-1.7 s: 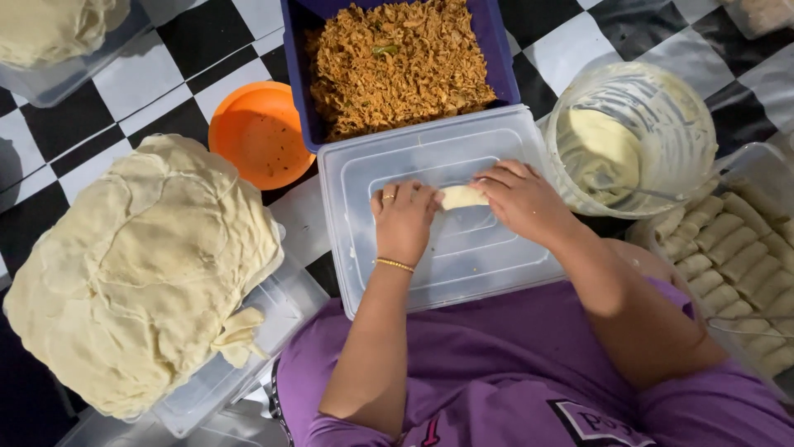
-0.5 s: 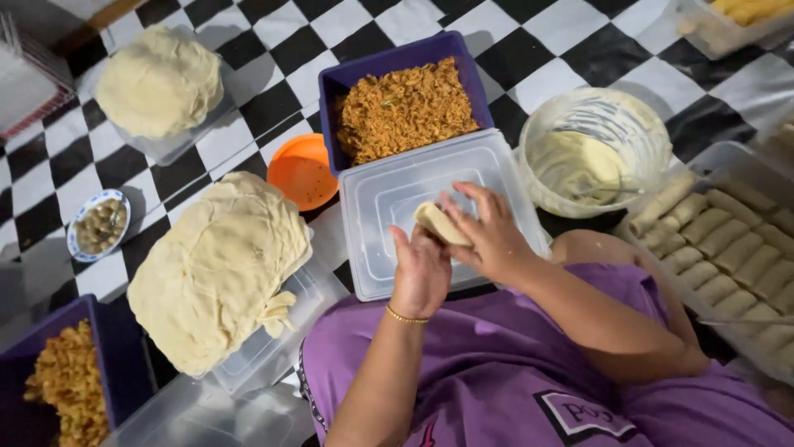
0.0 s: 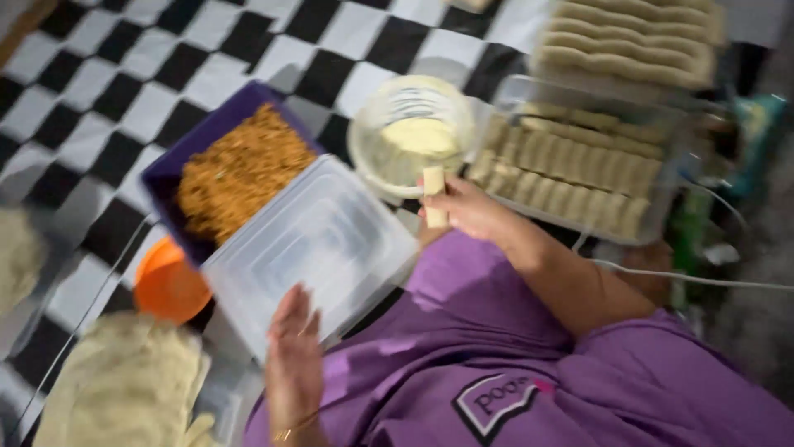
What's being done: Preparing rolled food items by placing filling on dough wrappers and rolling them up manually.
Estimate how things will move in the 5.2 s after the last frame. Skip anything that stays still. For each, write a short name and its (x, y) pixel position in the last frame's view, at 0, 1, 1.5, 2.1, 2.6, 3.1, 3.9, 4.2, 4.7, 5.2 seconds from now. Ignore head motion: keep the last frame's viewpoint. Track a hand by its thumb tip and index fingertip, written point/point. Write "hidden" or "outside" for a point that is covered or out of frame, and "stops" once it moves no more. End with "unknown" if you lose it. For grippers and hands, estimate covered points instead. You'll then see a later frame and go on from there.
pale dough wrapper: hidden hidden hidden hidden (40, 397) (273, 307) (286, 270) (294, 254) (301, 264) (284, 262)
left hand: (270, 336)/(290, 297) (243, 410)/(245, 395) outside outside/(68, 442) (1, 411)/(13, 408) (207, 300)/(221, 297) (256, 277)/(255, 279) (305, 290)/(304, 288) (310, 277)/(288, 257) (258, 274)/(251, 270)
right hand: (426, 200)/(421, 184) (521, 175)/(522, 171) (415, 190)/(410, 164) (420, 179)/(415, 161) (414, 185)/(408, 166) (291, 293)/(268, 255) (299, 240)/(298, 238) (336, 252)/(337, 252) (312, 191)/(307, 185) (289, 177)/(272, 159)

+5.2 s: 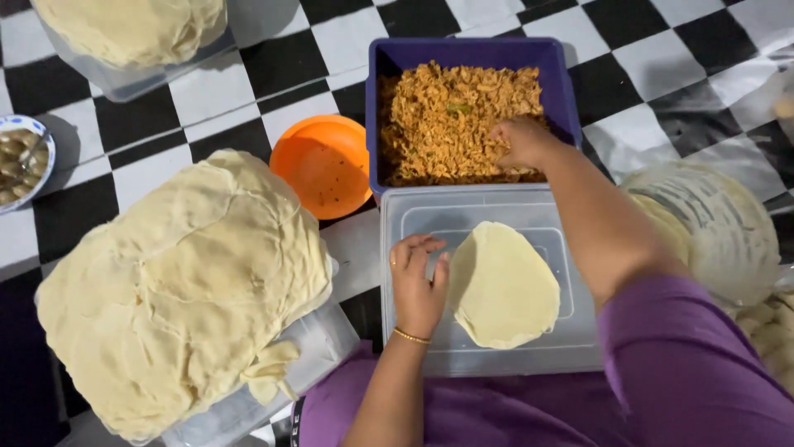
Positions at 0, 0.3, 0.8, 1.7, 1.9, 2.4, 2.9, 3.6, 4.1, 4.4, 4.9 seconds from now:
metal spoon: (696, 285) (696, 285) (696, 285) (696, 285) (696, 285) (696, 285) (696, 285) (696, 285) (665, 251) (675, 241) (654, 276)
pinch of orange shredded filling: hidden hidden (517, 132) (506, 248) (493, 289) (499, 287) (496, 295) stops
left hand: (443, 256)/(443, 248) (445, 257)/(445, 252) (445, 259)/(446, 253) (445, 255)/(444, 246) (465, 269)/(467, 255) (478, 300)/(477, 268) (478, 314)/(484, 286) (486, 307)/(484, 285) (484, 310)/(481, 284) (480, 289)/(473, 268) (459, 272)/(458, 269)
right hand: (498, 163)/(495, 131) (500, 165)/(501, 151) (505, 140)/(512, 125) (508, 252)/(498, 233) (505, 293)/(486, 276) (515, 303)/(511, 275) (508, 299)/(512, 296) (512, 302)/(502, 282) (662, 257)/(667, 256) (684, 246)/(697, 247) (665, 286)/(665, 282)

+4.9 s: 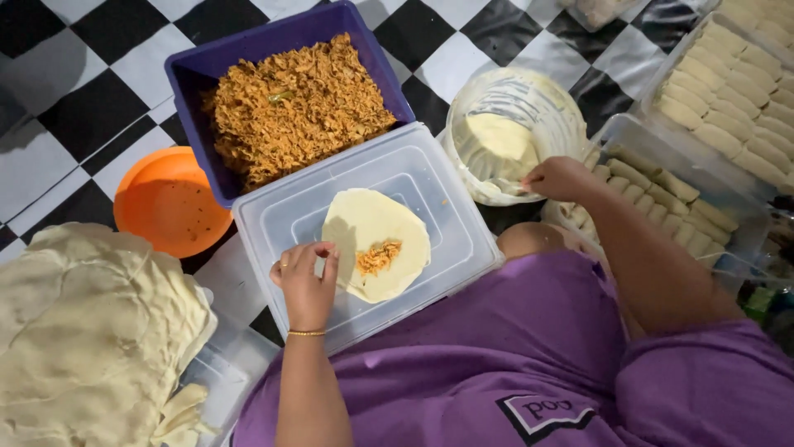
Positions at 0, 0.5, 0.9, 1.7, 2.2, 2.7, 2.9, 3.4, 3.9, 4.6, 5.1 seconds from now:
pale dough wrapper: (376, 245) (376, 245) (376, 245) (371, 240) (368, 229) (368, 228) (364, 230) (367, 231) (373, 227) (364, 232) (367, 225)
metal spoon: (511, 184) (457, 202) (449, 189) (528, 186) stops
left hand: (335, 253)/(332, 251) (339, 256)/(337, 252) (338, 266)/(337, 257) (355, 279)/(351, 280) (341, 265)/(335, 259) (344, 268)/(354, 261) (339, 282)/(336, 279) (347, 273)/(341, 271) (406, 280)/(388, 249) (388, 274)/(368, 249) (407, 273)/(388, 246)
right hand: (525, 188)/(526, 185) (488, 210)/(480, 200) (482, 198)/(473, 200) (408, 287)/(405, 273) (378, 265)/(371, 256) (373, 273)/(366, 256) (368, 278)/(358, 262) (419, 249)/(411, 239) (425, 240)/(424, 238) (395, 244)/(384, 234) (392, 216)/(396, 210)

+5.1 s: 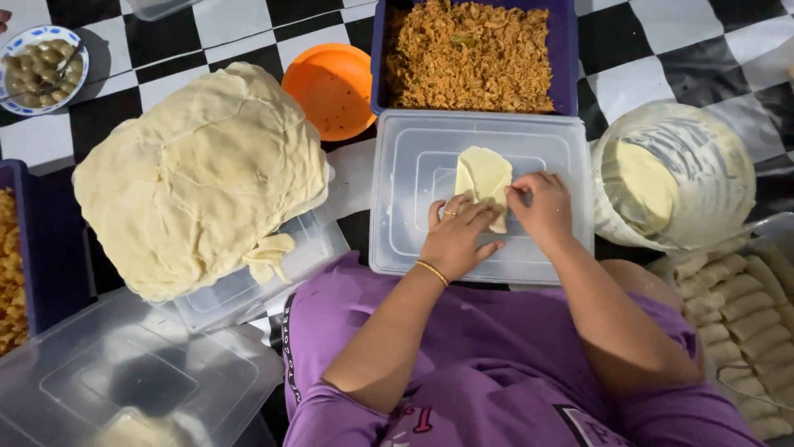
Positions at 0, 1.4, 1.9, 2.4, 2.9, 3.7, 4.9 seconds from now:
pale dough wrapper: (484, 187) (483, 185) (486, 185) (485, 179) (487, 168) (489, 173) (523, 248)
left hand: (500, 245)/(495, 214) (488, 244)/(492, 216) (478, 236)/(476, 211) (475, 198)/(466, 182) (471, 172)/(467, 165) (470, 185)/(468, 169) (452, 228)/(540, 210)
right hand: (508, 192)/(514, 189) (506, 188)/(506, 181) (494, 220)/(495, 205) (502, 197)/(501, 189) (501, 170)/(499, 169) (508, 182)/(507, 170) (516, 286)/(545, 217)

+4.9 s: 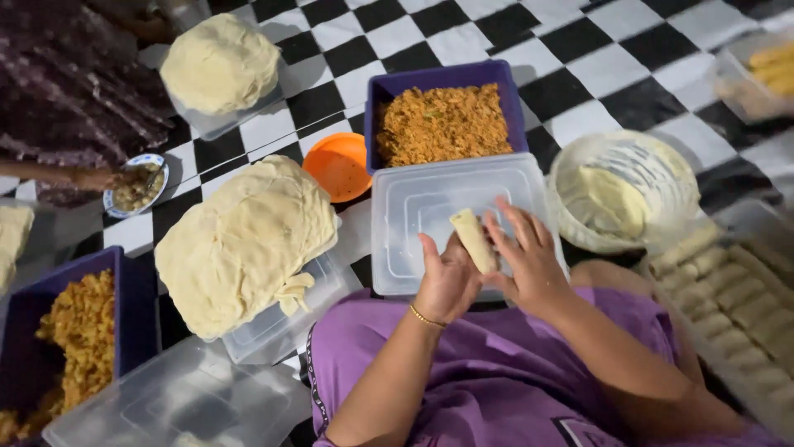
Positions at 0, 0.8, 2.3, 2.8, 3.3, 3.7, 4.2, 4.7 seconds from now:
pale dough wrapper: (474, 242) (775, 318) hidden hidden hidden hidden hidden hidden
left hand: (416, 232)/(483, 213) (354, 287)/(359, 269) (403, 293)/(404, 286) (407, 281)/(408, 273) (298, 243)/(291, 234) (208, 212)/(197, 224) (203, 219)/(204, 219) (249, 153)/(251, 154)
right hand: (476, 273)/(485, 216) (750, 321)/(755, 326) (674, 303)/(671, 300) unknown

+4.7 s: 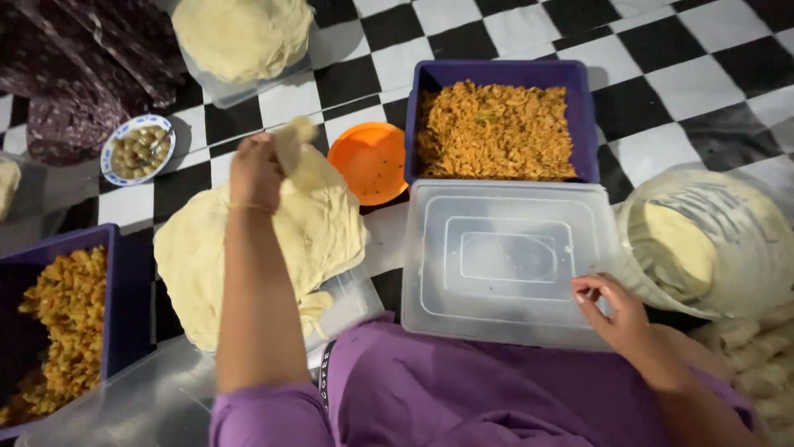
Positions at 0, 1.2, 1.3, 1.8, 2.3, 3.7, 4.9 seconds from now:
pale dough wrapper: (292, 149) (543, 332) (542, 281) (517, 267) stops
left hand: (270, 144)/(272, 146) (519, 301)/(516, 296) (519, 276)/(513, 269) (507, 344)/(507, 323) (502, 252)/(500, 239) (483, 244)/(480, 236) (511, 293)/(503, 270)
right hand: (580, 296)/(573, 283) (586, 312)/(584, 310) (577, 281)/(577, 277) (554, 332)/(548, 319) (555, 177)/(555, 171) (513, 268)/(507, 259) (523, 288)/(522, 273)

